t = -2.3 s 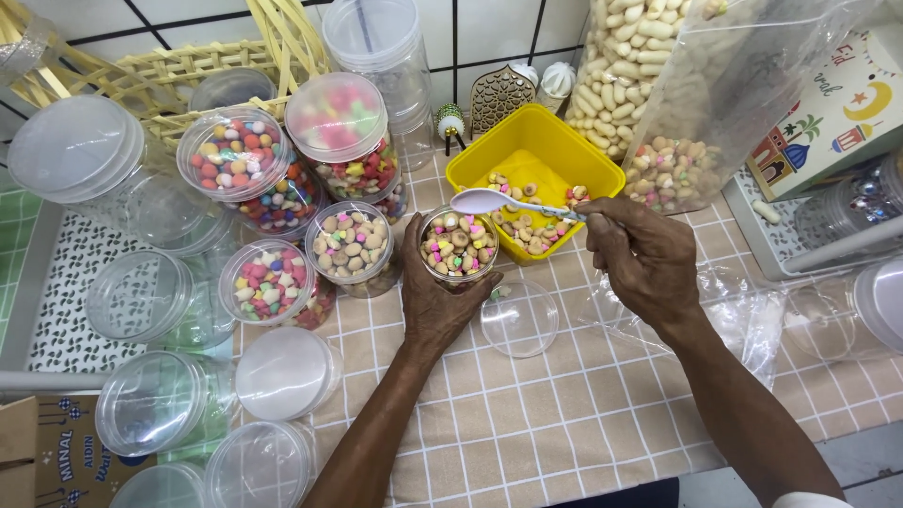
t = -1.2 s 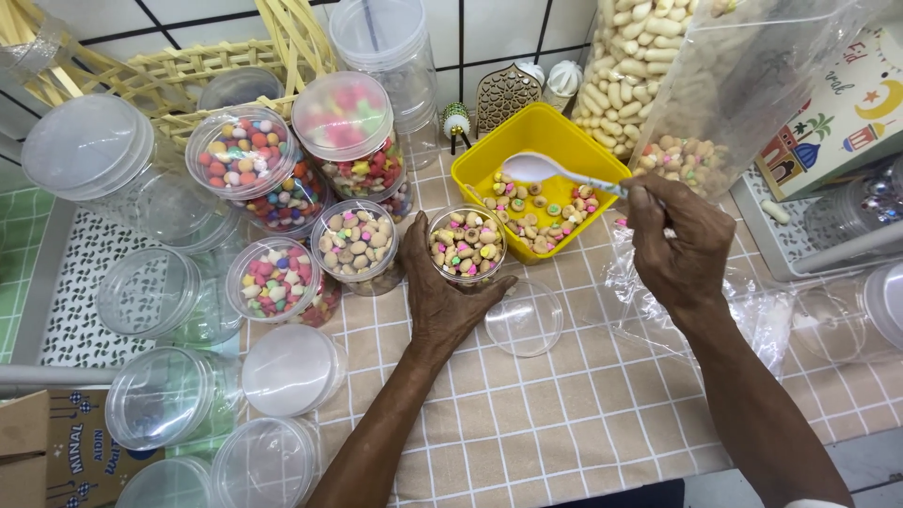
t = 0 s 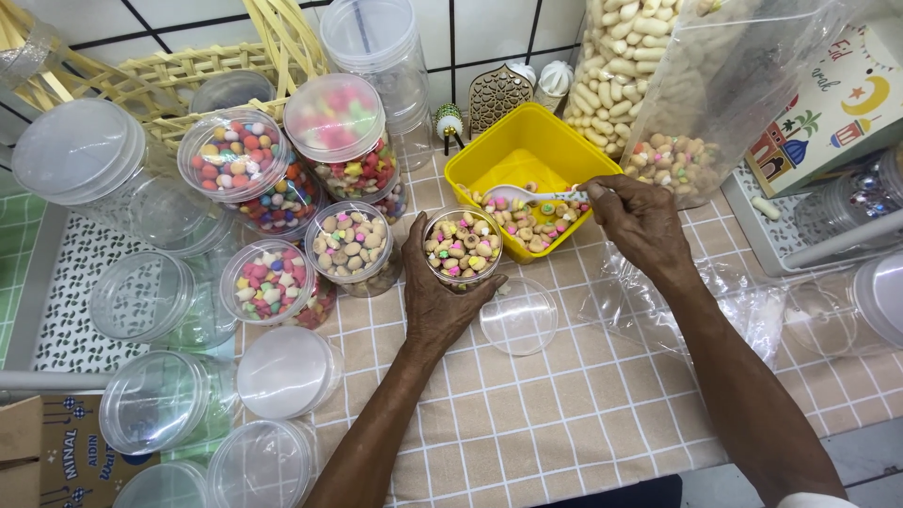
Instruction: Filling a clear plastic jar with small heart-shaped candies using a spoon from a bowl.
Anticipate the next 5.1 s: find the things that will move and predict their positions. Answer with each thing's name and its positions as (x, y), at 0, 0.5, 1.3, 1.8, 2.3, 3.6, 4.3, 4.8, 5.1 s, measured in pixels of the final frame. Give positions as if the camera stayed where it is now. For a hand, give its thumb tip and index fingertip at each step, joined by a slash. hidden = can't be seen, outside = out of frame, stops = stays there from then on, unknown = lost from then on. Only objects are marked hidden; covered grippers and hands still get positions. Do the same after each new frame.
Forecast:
white plastic spoon: (542, 196) (546, 196) (512, 219) (504, 213) (497, 234) (503, 247) (512, 242) (508, 255) (505, 249)
left hand: (501, 279)/(419, 209) (502, 278)/(419, 210) (500, 279)/(420, 211) (499, 280)/(421, 207) (498, 281)/(412, 208) (500, 282)/(427, 217) (498, 283)/(426, 217) (494, 287)/(438, 216) (498, 283)/(424, 217)
right hand: (594, 183)/(580, 190) (615, 175)/(608, 177) (595, 224)/(581, 217) (586, 235)/(575, 229) (575, 246)/(564, 244) (575, 257)/(560, 263) (591, 253)/(578, 253) (588, 256)/(574, 263) (590, 260)/(579, 265)

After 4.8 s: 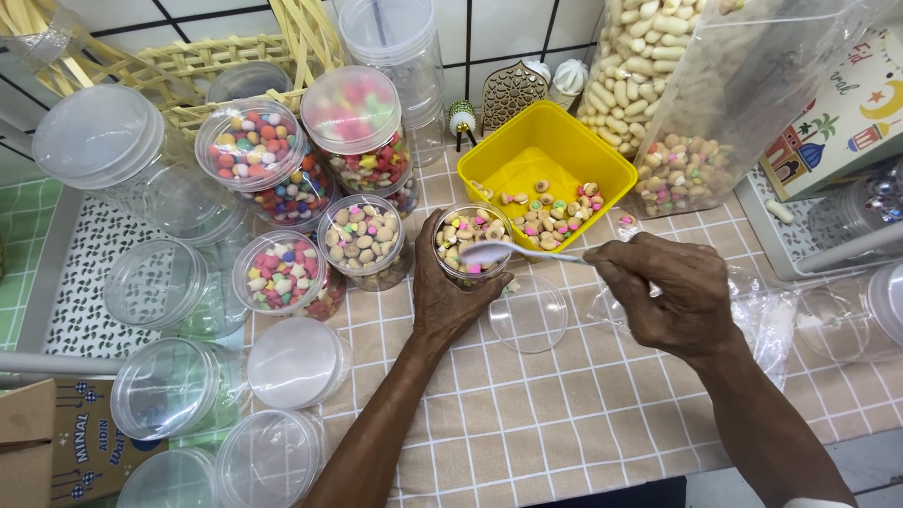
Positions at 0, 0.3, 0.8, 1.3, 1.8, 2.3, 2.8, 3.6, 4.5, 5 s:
white plastic spoon: (522, 251) (518, 245) (590, 175) (592, 175) (569, 199) (572, 200) (570, 199) (572, 192) stops
clear round plastic lid: (528, 313) (528, 313) (528, 313) (528, 313) (528, 313) (528, 313) (528, 313) hidden (537, 229) (496, 242)
left hand: (503, 285)/(449, 212) (507, 281)/(435, 214) (506, 274)/(423, 209) (506, 276)/(428, 209) (506, 279)/(430, 210) (507, 279)/(428, 210) (508, 281)/(429, 210) (509, 277)/(432, 209) (512, 290)/(441, 214) (507, 283)/(446, 215)
right hand: (601, 254)/(587, 260) (602, 259)/(591, 264) (652, 173)/(638, 174) (642, 173)/(630, 173) (629, 183)/(613, 186) (630, 174)/(620, 170) (626, 189)/(621, 179) (499, 368)/(500, 289) (531, 257)/(566, 164) (496, 262)/(505, 189)

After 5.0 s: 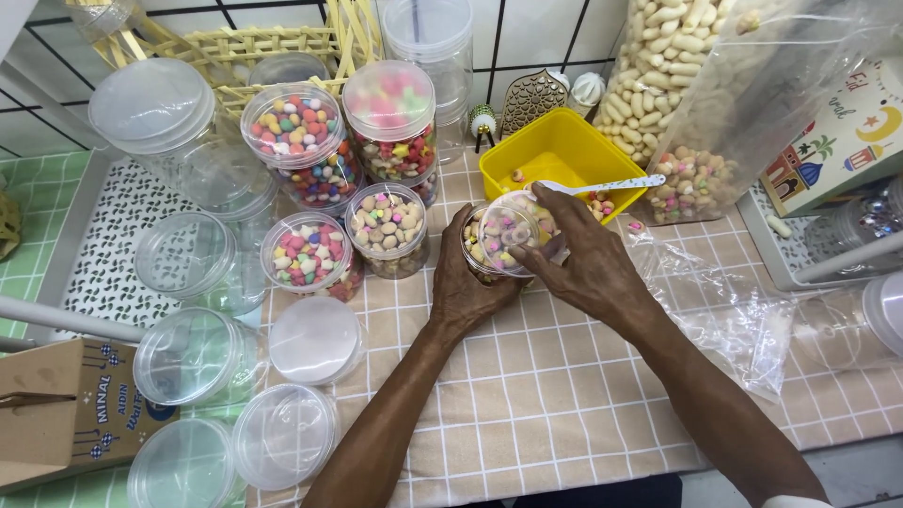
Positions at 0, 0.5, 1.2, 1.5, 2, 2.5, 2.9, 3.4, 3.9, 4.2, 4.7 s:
clear jar of beige and pink candies: (497, 246) (503, 251) (508, 263) (508, 264) (514, 277) stops
clear round plastic lid: (519, 233) (504, 242) (513, 258) (514, 259) (522, 272) stops
left hand: (527, 274)/(471, 206) (528, 286)/(474, 205) (521, 295)/(494, 211) (524, 296)/(497, 211) (539, 322)/(495, 238) (531, 326)/(496, 238) (535, 325)/(496, 240) (532, 324)/(498, 243) (522, 328)/(506, 254) (539, 329)/(497, 247) (531, 331)/(503, 247)
right hand: (519, 251)/(531, 183) (504, 286)/(511, 223) (513, 310)/(505, 220) (509, 313)/(508, 219) (520, 318)/(507, 226) (517, 330)/(488, 239) (508, 324)/(487, 242) (522, 322)/(495, 240) (526, 327)/(499, 244) (505, 324)/(482, 246) (502, 321)/(495, 241)

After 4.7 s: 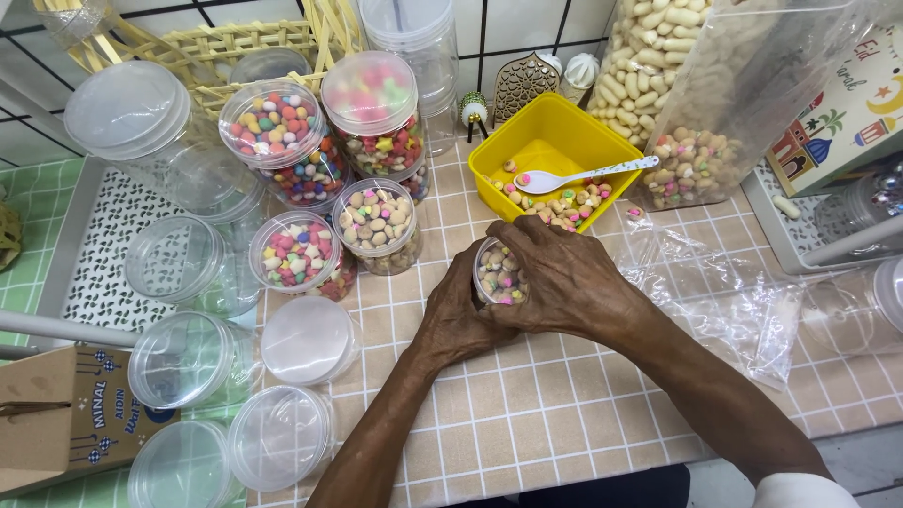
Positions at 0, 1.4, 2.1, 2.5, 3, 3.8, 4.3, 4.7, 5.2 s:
clear jar of beige and pink candies: (508, 277) (512, 287) (498, 272) (496, 270) (489, 271) (493, 289) (492, 278) (477, 279) (489, 273)
clear round plastic lid: (512, 272) (514, 283) (499, 265) (497, 265) (490, 265) (484, 254) (496, 271) (494, 249) (492, 267)
left hand: (522, 325)/(493, 240) (527, 340)/(505, 243) (509, 321)/(474, 225) (505, 323)/(472, 225) (512, 327)/(477, 233) (498, 324)/(484, 250) (509, 321)/(474, 233) (491, 317)/(457, 234) (514, 298)/(474, 230)
right hand: (493, 315)/(484, 234) (507, 326)/(492, 246) (514, 310)/(497, 239) (487, 318)/(467, 238) (458, 296)/(439, 244) (518, 231)/(480, 216) (480, 310)/(462, 246) (492, 263)/(472, 226) (464, 301)/(461, 236)

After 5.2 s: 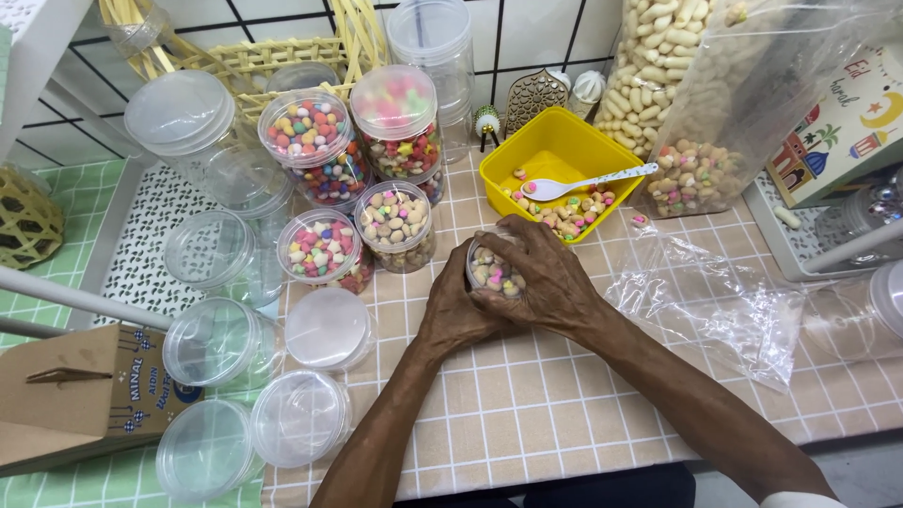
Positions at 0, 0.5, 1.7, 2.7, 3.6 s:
clear jar of beige and pink candies: (499, 271) (498, 269) (506, 273) (295, 221) (326, 218)
clear round plastic lid: (502, 265) (501, 262) (511, 267) (281, 207) (308, 204)
left hand: (523, 292)/(486, 229) (520, 286)/(480, 229) (531, 309)/(488, 230) (349, 246)/(208, 184) (624, 208)/(619, 158)
right hand: (476, 296)/(475, 235) (483, 294)/(482, 233) (489, 316)/(508, 220) (478, 307)/(471, 278) (701, 179)/(717, 153)

